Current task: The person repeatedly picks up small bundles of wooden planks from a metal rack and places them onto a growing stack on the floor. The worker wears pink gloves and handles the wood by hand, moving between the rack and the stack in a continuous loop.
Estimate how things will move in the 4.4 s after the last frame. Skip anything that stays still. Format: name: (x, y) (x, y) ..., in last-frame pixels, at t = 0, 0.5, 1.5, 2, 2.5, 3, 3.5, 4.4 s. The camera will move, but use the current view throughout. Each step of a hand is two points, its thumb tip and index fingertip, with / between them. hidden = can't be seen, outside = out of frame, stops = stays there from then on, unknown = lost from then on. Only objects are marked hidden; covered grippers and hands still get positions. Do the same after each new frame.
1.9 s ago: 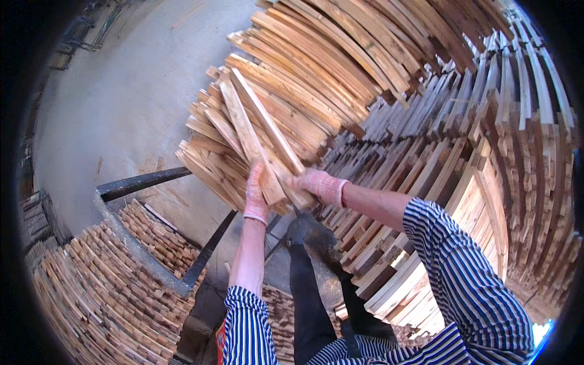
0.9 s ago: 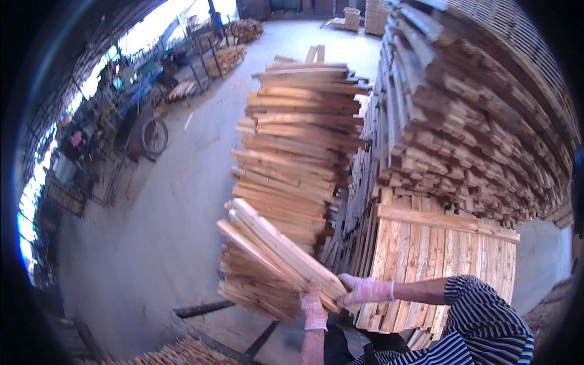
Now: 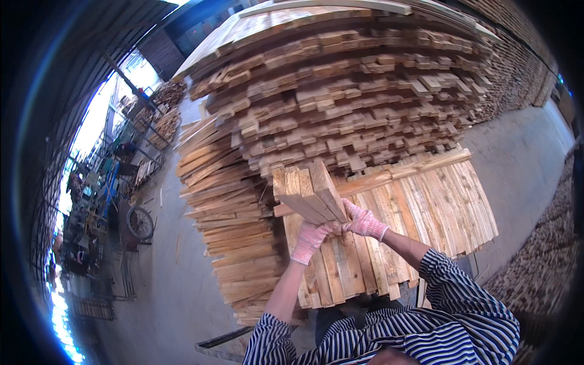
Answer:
bundle of narrow wooden slats: (310, 194) (329, 175) (411, 261) (395, 270) (419, 259) stops
bundle of wooden planks: hidden hidden hidden hidden hidden hidden (249, 292) (253, 304)
left hand: (337, 225)/(327, 209) (336, 228)/(321, 205) (370, 283)/(369, 267) (368, 276)/(369, 271) (363, 282)/(346, 267) (282, 323)/(281, 329) (255, 297)/(261, 299) (255, 311)/(261, 304)
right hand: (338, 229)/(339, 198) (402, 218)/(396, 188) (461, 243)/(459, 236) (461, 252)/(457, 234) (341, 251)/(330, 230) (269, 277)/(275, 265) (284, 272)/(296, 271) (263, 301)/(269, 291)

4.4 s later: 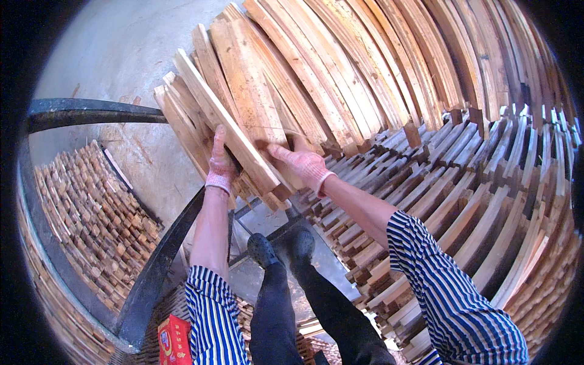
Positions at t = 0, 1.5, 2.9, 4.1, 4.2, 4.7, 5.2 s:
bundle of wooden planks: (239, 119) hidden (483, 314) (496, 299) (502, 314) (486, 284) (489, 273)

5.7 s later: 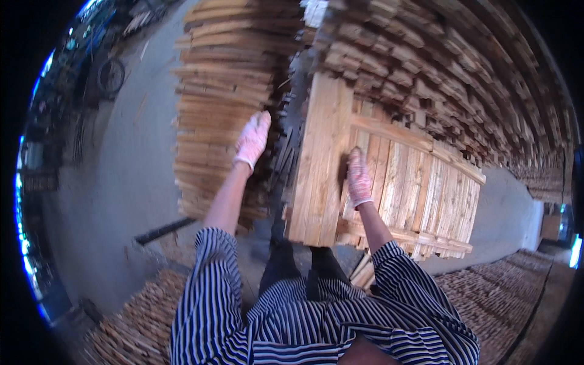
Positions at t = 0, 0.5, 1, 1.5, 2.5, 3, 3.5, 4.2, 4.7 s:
bundle of wooden planks: (322, 160) (329, 162) (337, 161) (331, 155) (334, 111) stops
bundle of wooden planks: hidden hidden hidden hidden (247, 37) (239, 38) (229, 45) (222, 73) (219, 92)
left hand: (268, 115)/(262, 114) (321, 157)/(305, 162) (252, 107)/(241, 112) (202, 253)/(205, 261) (230, 45)/(239, 61) (228, 34)/(238, 51) (225, 59)/(237, 64) (211, 77)/(228, 79) (207, 95)/(222, 97)
right hand: (351, 155)/(354, 151) (344, 167)/(350, 163) (350, 166)/(356, 160) (350, 172)/(353, 163) (261, 64)/(283, 58) (297, 26)/(301, 33) (247, 49)/(264, 39) (226, 80)/(240, 63) (208, 93)/(231, 88)

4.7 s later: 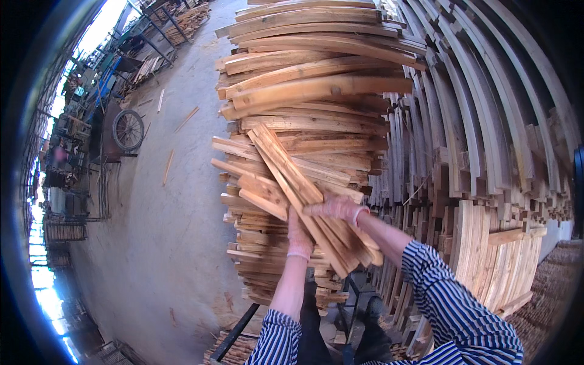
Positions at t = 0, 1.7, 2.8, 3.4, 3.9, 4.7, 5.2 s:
bundle of wooden planks: (308, 201) hidden (546, 286) (515, 295) (506, 296) (502, 298) (487, 294)

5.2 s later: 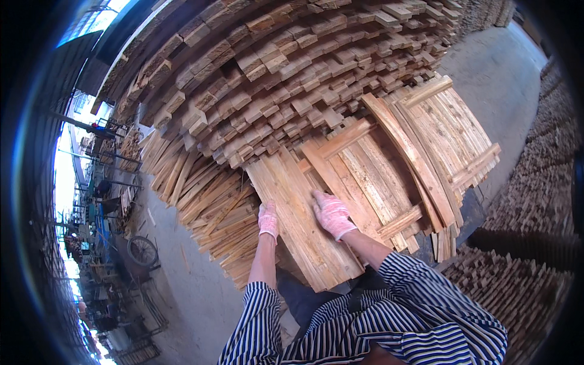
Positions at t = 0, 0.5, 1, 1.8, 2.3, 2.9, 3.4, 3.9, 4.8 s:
bundle of wooden planks: (347, 201) (350, 207) (394, 176) (421, 170) (408, 161) (405, 170) (359, 193) (337, 207) (310, 175)
left hand: (270, 200)/(270, 199) (270, 202)/(270, 201) (267, 202)/(267, 202) (267, 201)/(259, 201) (391, 146)/(387, 152) (384, 161)/(379, 159) (342, 185)/(321, 180) (279, 213)/(279, 214) (241, 236)/(249, 238)
right hand: (314, 203)/(316, 190) (335, 188)/(338, 175) (390, 186)/(389, 168) (409, 153)/(425, 137) (415, 149)/(416, 129) (397, 155)/(401, 149) (351, 176)/(356, 169) (349, 188)/(359, 186) (251, 185)/(263, 173)

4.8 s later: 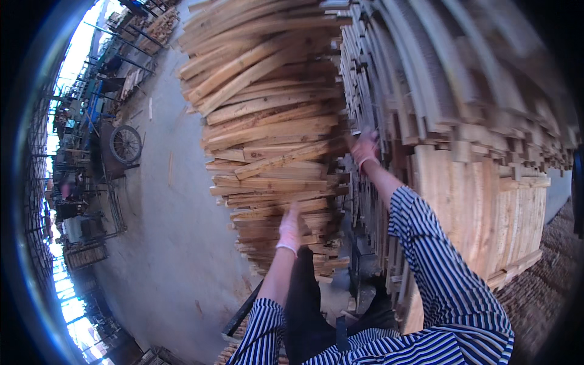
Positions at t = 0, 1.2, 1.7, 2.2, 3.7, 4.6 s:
bundle of wooden planks: (287, 160) (267, 191) (266, 199) (277, 245) (564, 234) (522, 234)
left hand: (295, 202)/(301, 207) (264, 207)/(278, 197) (260, 217)/(273, 204) (260, 247)/(271, 235) (534, 291)/(536, 245) (517, 237)/(509, 229)
right hand: (343, 140)/(361, 132) (294, 204)/(305, 178) (290, 218)/(292, 189) (273, 264)/(283, 232) (528, 312)/(545, 257) (531, 232)/(540, 220)

